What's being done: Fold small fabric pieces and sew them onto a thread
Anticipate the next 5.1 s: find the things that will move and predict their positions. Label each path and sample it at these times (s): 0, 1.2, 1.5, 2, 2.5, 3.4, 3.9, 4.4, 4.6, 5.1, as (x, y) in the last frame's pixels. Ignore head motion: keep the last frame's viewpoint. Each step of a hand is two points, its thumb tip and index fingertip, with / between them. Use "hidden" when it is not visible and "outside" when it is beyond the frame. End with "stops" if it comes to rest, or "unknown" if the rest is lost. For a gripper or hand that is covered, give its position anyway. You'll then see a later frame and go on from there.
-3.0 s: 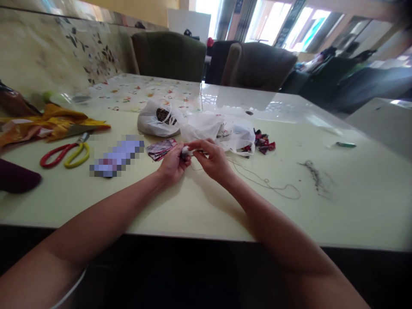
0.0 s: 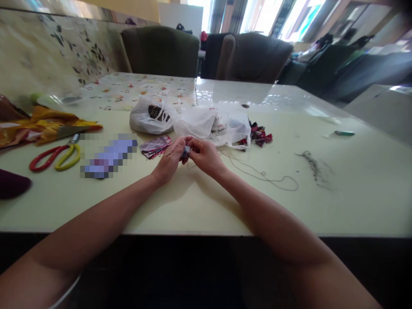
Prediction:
small blue patterned fabric piece: (185, 154) (179, 150) (177, 148) (177, 145) (180, 148) (180, 148) (177, 145) (180, 148) (184, 146) (187, 140)
white cotton stuffing tuft: (187, 149) (183, 144) (180, 143) (179, 141) (181, 143) (181, 143) hidden hidden hidden hidden
left hand: (187, 138)/(193, 142) (176, 140)/(179, 143) (175, 140)/(178, 141) (173, 138)/(176, 141) (178, 139)/(182, 142) (179, 137)/(180, 142) (175, 134)/(175, 138) (177, 137)/(182, 141) (186, 139)/(186, 138) (190, 142)/(187, 137)
right hand: (187, 152)/(186, 154) (189, 145)/(184, 144) (188, 148)/(180, 144) (189, 145)/(184, 144) (187, 152)/(180, 153) (187, 150)/(184, 153) (179, 150)/(184, 154) unknown

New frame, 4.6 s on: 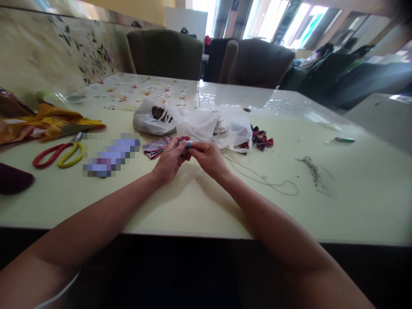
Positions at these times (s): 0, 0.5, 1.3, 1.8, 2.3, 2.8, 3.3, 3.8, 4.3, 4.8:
small blue patterned fabric piece: (187, 148) (190, 142) (187, 143) (186, 145) (183, 144) (177, 140) (176, 142) (178, 143) stops
left hand: (188, 140)/(189, 140) (193, 144)/(190, 139) (193, 145)/(189, 146) (187, 138)/(187, 141) (182, 136)/(181, 138) (178, 134)/(175, 137) (177, 135)/(173, 138) (180, 137)/(175, 139) stops
right hand: (186, 150)/(186, 156) (189, 142)/(190, 146) (188, 150)/(183, 149) (187, 154)/(182, 154) (192, 148)/(190, 151) (230, 127)/(227, 132) (230, 136)/(224, 137) (223, 135)/(219, 133) (228, 134)/(225, 135) (230, 134)/(227, 133)

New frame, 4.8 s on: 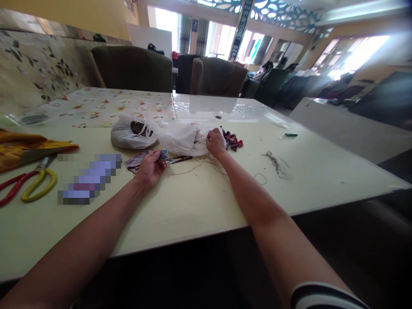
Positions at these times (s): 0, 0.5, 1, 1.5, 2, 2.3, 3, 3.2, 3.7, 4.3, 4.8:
small blue patterned fabric piece: (164, 154) (164, 156) (165, 154) (177, 161) (173, 161) (177, 164) (172, 161) stops
left hand: (161, 151)/(161, 151) (161, 151)/(160, 152) (164, 149)/(163, 150) (174, 154)/(176, 156) (172, 154)/(174, 155) (179, 156)/(180, 158) (170, 152)/(172, 155) stops
right hand: (207, 141)/(205, 140) (203, 143)/(206, 141) (201, 136)/(207, 136) (184, 158)/(184, 162) (180, 160)/(180, 163) (182, 162)/(183, 164) (178, 166)/(173, 163) (175, 171)/(171, 171) (174, 172)/(171, 171) (173, 174)/(168, 167) (172, 174)/(167, 167)

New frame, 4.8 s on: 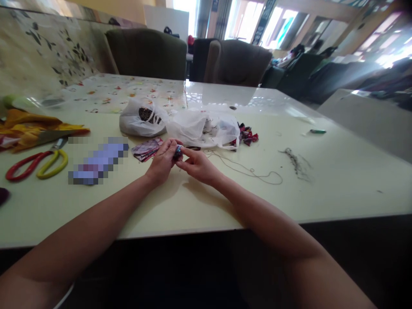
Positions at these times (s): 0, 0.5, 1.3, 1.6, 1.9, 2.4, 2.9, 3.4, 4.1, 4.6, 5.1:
left hand: (178, 138)/(180, 144) (175, 136)/(177, 140) (176, 136)/(176, 139) (180, 139)/(181, 143) (178, 138)/(181, 142) (186, 145)/(188, 145) (188, 147)/(184, 149) (185, 145)/(181, 148) (191, 150)/(188, 148) (188, 149)/(185, 152) (181, 144)/(176, 146)
right hand: (176, 163)/(172, 156) (177, 155)/(181, 155) (184, 150)/(184, 150) (187, 148)/(183, 149) (192, 143)/(191, 146) (188, 154)/(184, 155) (188, 151)/(188, 152) (194, 145)/(197, 149) (189, 149)/(193, 151) (191, 146)/(195, 149) (215, 128)/(214, 124)

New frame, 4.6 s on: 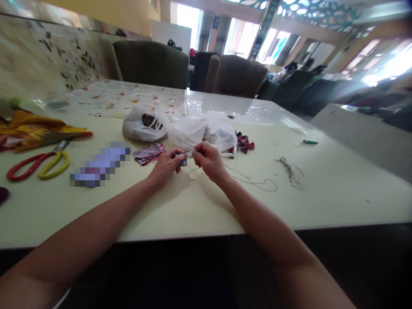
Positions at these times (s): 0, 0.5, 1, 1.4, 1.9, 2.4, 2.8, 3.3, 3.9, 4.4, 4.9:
small blue patterned fabric piece: (183, 160) (176, 158) (181, 162) (178, 157) (178, 160) (175, 158) (173, 157) (172, 157) (171, 157) (172, 157) (177, 158)
left hand: (189, 155)/(185, 157) (182, 150)/(177, 152) (187, 153)/(185, 156) (180, 146)/(180, 151) (181, 147)/(181, 153) (177, 146)/(181, 152) (172, 145)/(177, 149) (173, 143)/(177, 150) (170, 140)/(175, 148) (173, 141)/(176, 149) (178, 144)/(181, 152)
right hand: (191, 152)/(195, 155) (214, 136)/(213, 132) (185, 154)/(183, 150) (190, 148)/(191, 150) (184, 156)/(183, 159) (180, 158)/(176, 161) (185, 158)/(175, 156) (182, 166)/(172, 161) (182, 162)/(172, 157) (179, 162)/(172, 159) (176, 165)/(176, 169)

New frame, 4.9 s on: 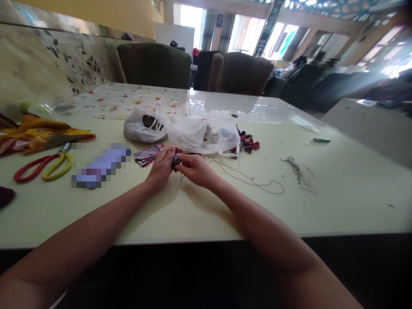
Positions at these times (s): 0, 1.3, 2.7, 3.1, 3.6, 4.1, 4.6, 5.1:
small blue patterned fabric piece: (176, 160) (182, 152) (181, 155) (178, 154) (182, 158) (184, 152) (178, 154) (179, 160)
left hand: (176, 145)/(180, 153) (187, 155)/(185, 153) (186, 153)/(183, 158) (183, 150)/(178, 154) (186, 153)/(180, 158) (188, 155)/(184, 153) (189, 158)/(184, 158) (189, 164)/(184, 168)
right hand: (175, 167)/(175, 170) (184, 159)/(177, 153) (185, 153)/(192, 156) (192, 146)/(198, 150) (183, 155)/(188, 160) (185, 149)/(191, 156) (180, 156)/(180, 158) (181, 159)/(183, 163)

